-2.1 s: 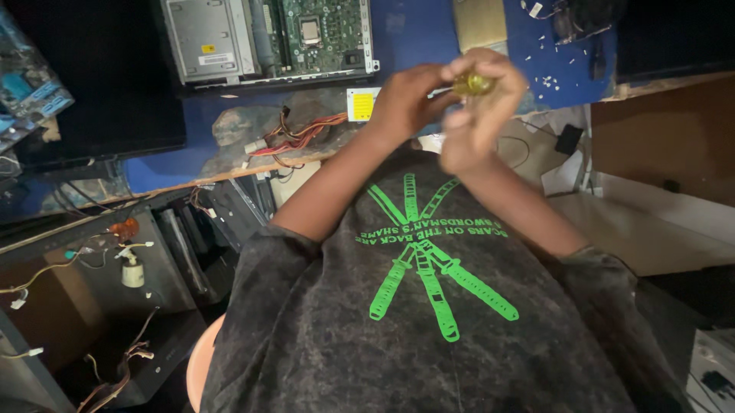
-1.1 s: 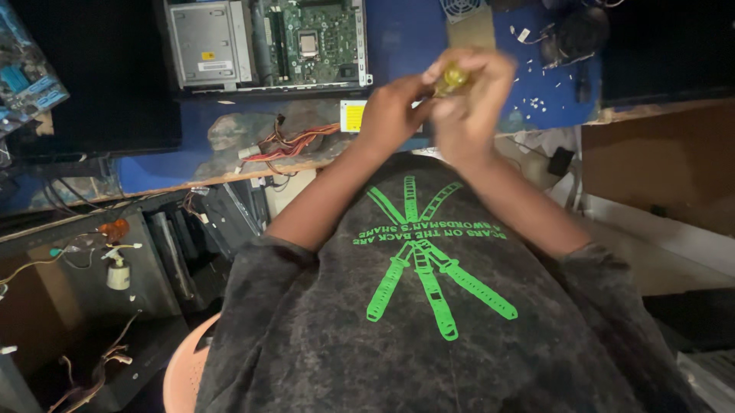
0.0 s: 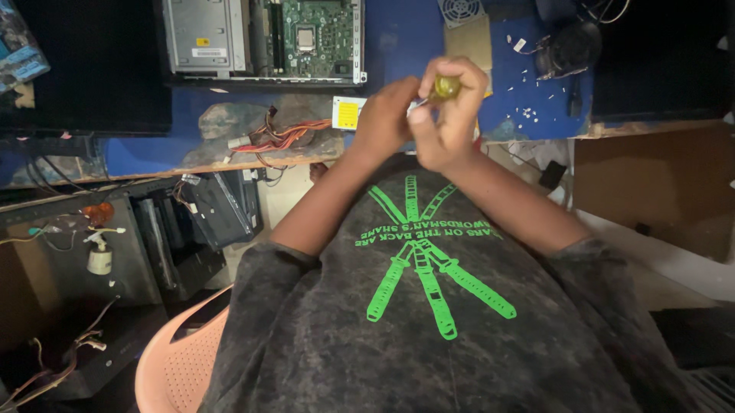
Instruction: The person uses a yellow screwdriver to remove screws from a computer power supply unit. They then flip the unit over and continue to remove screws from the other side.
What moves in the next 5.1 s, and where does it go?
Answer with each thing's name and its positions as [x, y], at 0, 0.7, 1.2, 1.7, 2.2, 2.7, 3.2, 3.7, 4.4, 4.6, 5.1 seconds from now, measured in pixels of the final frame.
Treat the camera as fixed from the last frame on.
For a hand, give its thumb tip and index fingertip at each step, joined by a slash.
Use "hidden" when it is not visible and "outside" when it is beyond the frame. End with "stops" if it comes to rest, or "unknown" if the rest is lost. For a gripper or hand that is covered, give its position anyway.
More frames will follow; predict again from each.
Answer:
yellow screwdriver: [434, 94] [398, 107] [410, 73] [417, 77] [419, 78] [411, 82] [385, 90] [420, 74] [429, 53] stops
metal power supply unit with cables: [361, 114] [376, 115] [372, 116] [370, 116] [373, 114] [380, 112] [401, 89] stops
left hand: [427, 109]/[423, 89] [419, 108]/[417, 99] [397, 117]/[393, 75] [406, 143]/[408, 102] [407, 142]/[408, 104] [399, 143]/[403, 101] [379, 131]/[370, 113] [395, 110]/[399, 89] [416, 73]/[417, 54] stops
right hand: [428, 115]/[440, 81] [454, 61]/[445, 64] [415, 116]/[414, 109] [415, 116]/[418, 109] [417, 115]/[422, 109] [547, 119]/[548, 115] [580, 112]/[583, 106] [436, 83]/[435, 48] [420, 56]/[424, 24] [419, 58]/[423, 27] [422, 62]/[424, 33]

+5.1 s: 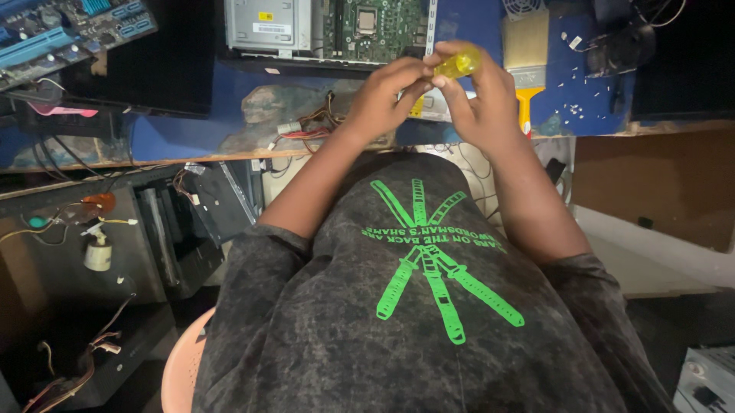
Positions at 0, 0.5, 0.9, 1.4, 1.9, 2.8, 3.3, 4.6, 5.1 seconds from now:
yellow screwdriver: [442, 70] [453, 74] [444, 73] [463, 73] [462, 70] [455, 62] [458, 56] stops
metal power supply unit with cables: [430, 106] [430, 106] [434, 101] [449, 104] stops
left hand: [428, 86]/[429, 71] [438, 86]/[439, 66] [418, 110]/[417, 77] [421, 119]/[423, 79] [422, 112]/[425, 71] [442, 74]/[450, 59] [447, 72]/[448, 59] [434, 82]/[443, 64] [434, 75]/[443, 62]
right hand: [438, 76]/[443, 48] [445, 80]/[451, 49] [464, 65]/[455, 60] [523, 55]/[499, 59] [509, 26]/[497, 66] [486, 10]/[477, 57] [488, 24]/[472, 57] [455, 49]/[458, 40] [512, 15]/[466, 51]

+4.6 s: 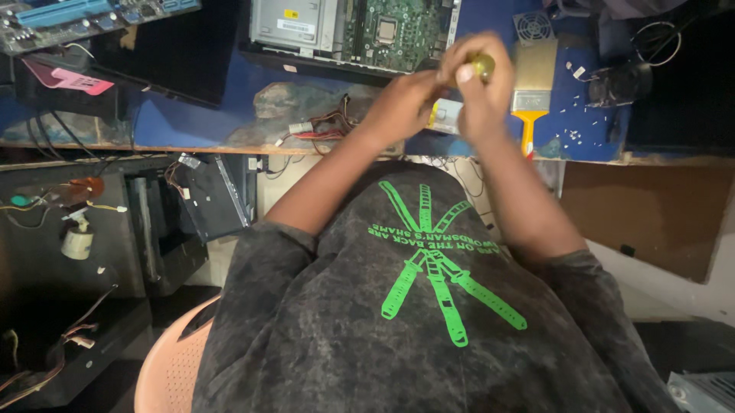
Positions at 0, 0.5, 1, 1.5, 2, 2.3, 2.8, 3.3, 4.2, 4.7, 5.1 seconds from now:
yellow screwdriver: [464, 73] [466, 75] [459, 80] [454, 102] [473, 102] [508, 108] [509, 111] [503, 111] [503, 112] [505, 109] [515, 112]
left hand: [437, 100]/[448, 84] [438, 93]/[448, 81] [431, 122]/[437, 84] [412, 130]/[415, 95] [416, 128]/[419, 93] stops
right hand: [466, 69]/[467, 61] [524, 42]/[474, 72] [492, 54]/[473, 70] [499, 108]/[474, 86] [529, 103]/[504, 92] [597, 109]/[552, 106] [621, 118]/[559, 119] [604, 110]/[549, 115] [606, 111]/[550, 118] [607, 105]/[550, 111] [575, 90]/[553, 106]

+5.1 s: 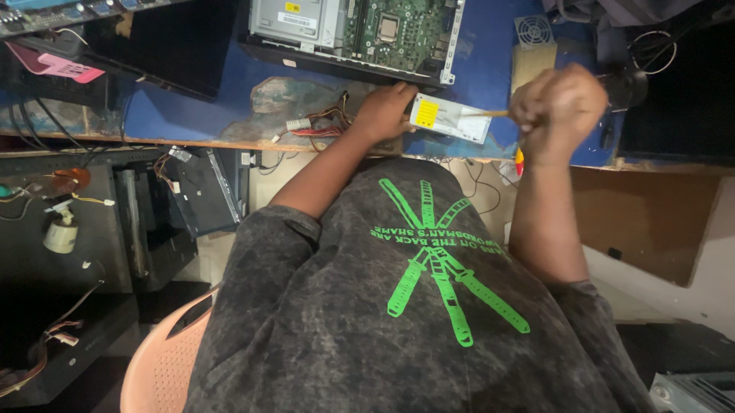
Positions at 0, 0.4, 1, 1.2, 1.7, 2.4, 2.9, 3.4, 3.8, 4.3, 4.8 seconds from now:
yellow screwdriver: [512, 112] [540, 108] [491, 148] [491, 140] [493, 146] [515, 241] hidden hidden hidden [499, 218] [488, 223]
metal power supply unit with cables: [450, 118] [453, 119] [459, 122] [459, 122] [457, 124] [407, 142] [374, 139] [380, 133] [379, 137] [378, 135] [373, 126]
left hand: [414, 128]/[417, 89] [420, 127]/[422, 85] [424, 130]/[426, 89] [424, 131]/[427, 90] [423, 135]/[425, 90] [363, 151]/[369, 112] [338, 149]/[337, 108] [361, 152]/[377, 110] [362, 151]/[376, 124] [363, 156]/[373, 126] [384, 159]/[391, 109]
right hand: [573, 92]/[550, 108] [500, 88]/[514, 104] [430, 109]/[428, 94] [428, 106]/[428, 103] [430, 108]/[433, 102] [544, 173]/[540, 179] [547, 166]/[546, 168] [546, 157]/[546, 156] [516, 180]/[520, 177] [486, 205]/[489, 204] [472, 211]/[472, 217]

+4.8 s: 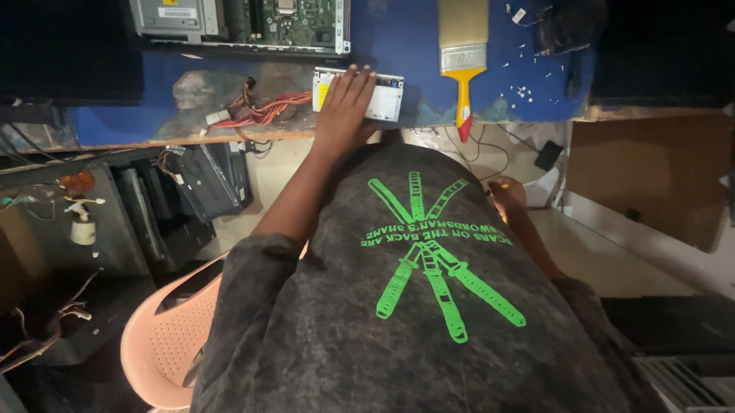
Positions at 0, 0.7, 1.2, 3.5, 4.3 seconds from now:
yellow screwdriver: [503, 187] [493, 192] [495, 188] [498, 236] [315, 136]
metal power supply unit with cables: [358, 95] [356, 89] [358, 89] outside outside
left hand: [376, 129]/[374, 74] [375, 114]/[378, 64] [366, 105]/[378, 56] outside [314, 167]/[318, 164]
right hand: [484, 175]/[485, 181] [473, 174]/[472, 178] [472, 170]/[471, 176] [483, 186]/[486, 182] [419, 86]/[464, 67]

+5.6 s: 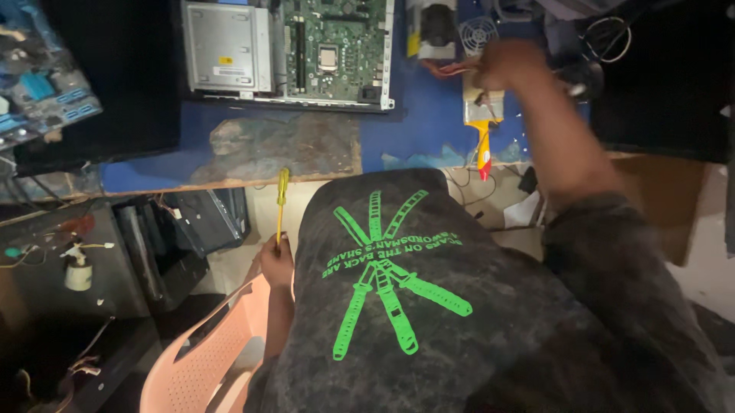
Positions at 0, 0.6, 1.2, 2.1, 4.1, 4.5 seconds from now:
yellow screwdriver: [280, 206] [270, 212] [256, 206] [257, 207] [301, 237] [294, 234]
metal power supply unit with cables: [433, 28] [447, 58] stops
left hand: [283, 226]/[284, 225] [275, 229]/[277, 227] [261, 224]/[263, 227] [264, 225]/[266, 224] [310, 250]/[306, 250] [303, 250]/[299, 254]
right hand: [482, 86]/[492, 71] [446, 126]/[473, 101] [432, 175]/[483, 135] [450, 154]/[462, 147] [488, 7]/outside [524, 30]/[532, 17]

